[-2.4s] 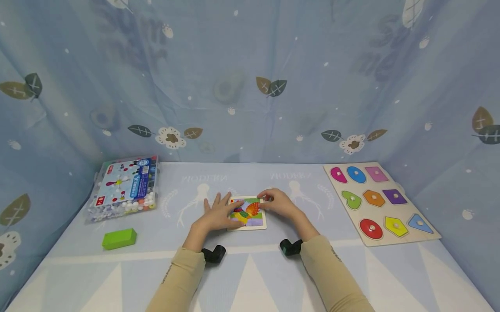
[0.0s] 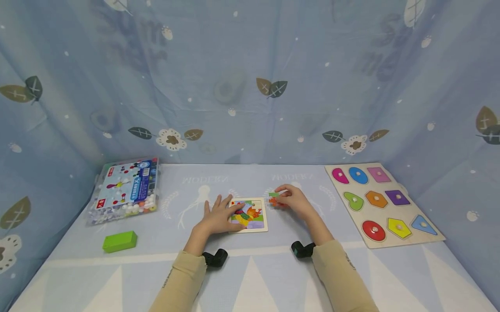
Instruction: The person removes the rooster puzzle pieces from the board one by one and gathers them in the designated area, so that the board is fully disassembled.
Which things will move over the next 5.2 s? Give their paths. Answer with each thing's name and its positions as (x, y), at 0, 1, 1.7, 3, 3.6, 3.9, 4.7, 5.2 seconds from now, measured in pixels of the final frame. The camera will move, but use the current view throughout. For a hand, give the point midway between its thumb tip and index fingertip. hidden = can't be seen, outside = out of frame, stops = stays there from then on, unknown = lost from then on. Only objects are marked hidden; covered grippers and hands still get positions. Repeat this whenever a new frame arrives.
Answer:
green and orange jigsaw piece: (273, 198) (299, 196) (315, 195) (321, 199) stops
right hand: (273, 196) (301, 193) (317, 192) (323, 198) (320, 194) (311, 189) (284, 186) (269, 189)

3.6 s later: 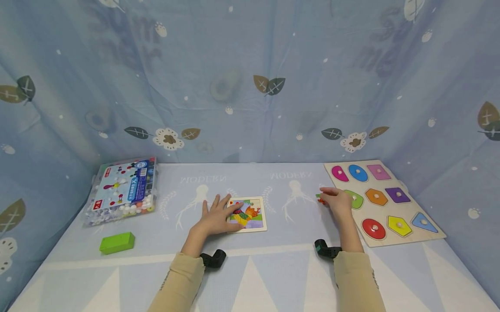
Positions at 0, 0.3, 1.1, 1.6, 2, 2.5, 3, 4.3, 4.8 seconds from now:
light blue jigsaw piece with red and green marks: (247, 203) (247, 203) (247, 203) (247, 203) (247, 203) (247, 203) (245, 204) (253, 191) (270, 193)
right hand: (319, 192) (311, 188) (283, 185) (268, 188) (256, 195) (249, 205) (247, 203) (254, 192) (271, 191)

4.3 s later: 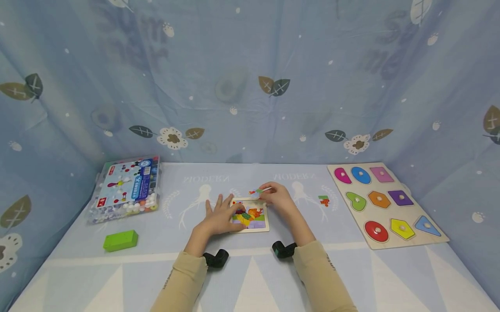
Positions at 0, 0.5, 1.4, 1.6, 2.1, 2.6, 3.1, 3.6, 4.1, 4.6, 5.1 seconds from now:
light blue jigsaw piece with red and green marks: (255, 192) (273, 194) (298, 193) (302, 193) (312, 190) (311, 198) stops
right hand: (257, 192) (274, 192) (301, 191) (307, 190) (316, 188) (316, 195) (314, 197) (314, 193) (299, 187) (278, 187) (259, 190)

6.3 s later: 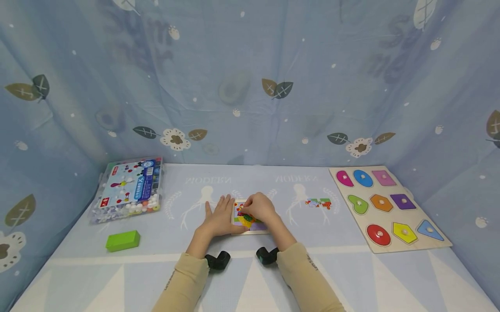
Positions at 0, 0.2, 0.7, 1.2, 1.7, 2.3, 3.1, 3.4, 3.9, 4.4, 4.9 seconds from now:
rooster head jigsaw piece: (240, 207) (239, 206) (241, 203) (256, 195) (270, 195) (285, 192) (302, 195) (302, 201) (301, 202) (300, 202) hidden
right hand: (241, 211) (240, 209) (240, 201) (256, 194) (270, 194) (285, 191) (304, 192) (303, 199) (303, 198) (299, 195) (284, 193)

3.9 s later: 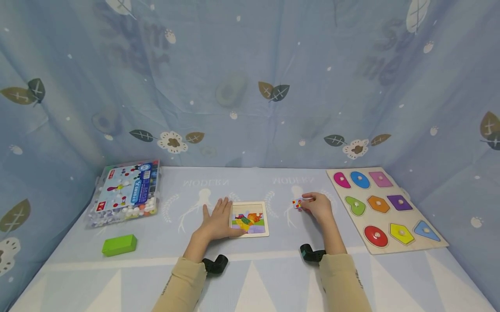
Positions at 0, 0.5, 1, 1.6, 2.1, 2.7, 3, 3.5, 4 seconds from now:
orange rooster tail jigsaw piece: (258, 217) (258, 217) (258, 217) (258, 217) (258, 217) (258, 217) (257, 216) (258, 215) (270, 212)
right hand: (300, 200) (297, 197) (281, 195) (267, 200) (258, 213) (258, 220) (258, 219) (259, 215) (270, 210)

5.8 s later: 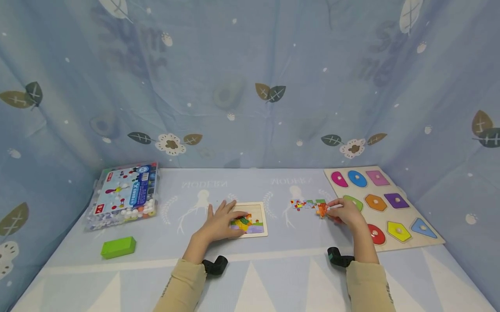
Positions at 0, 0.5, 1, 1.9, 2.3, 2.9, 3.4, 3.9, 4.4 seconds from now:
right hand: (326, 210) (328, 214) (327, 210) (300, 195) (285, 195) (262, 199) (251, 203) (244, 207) (242, 216)

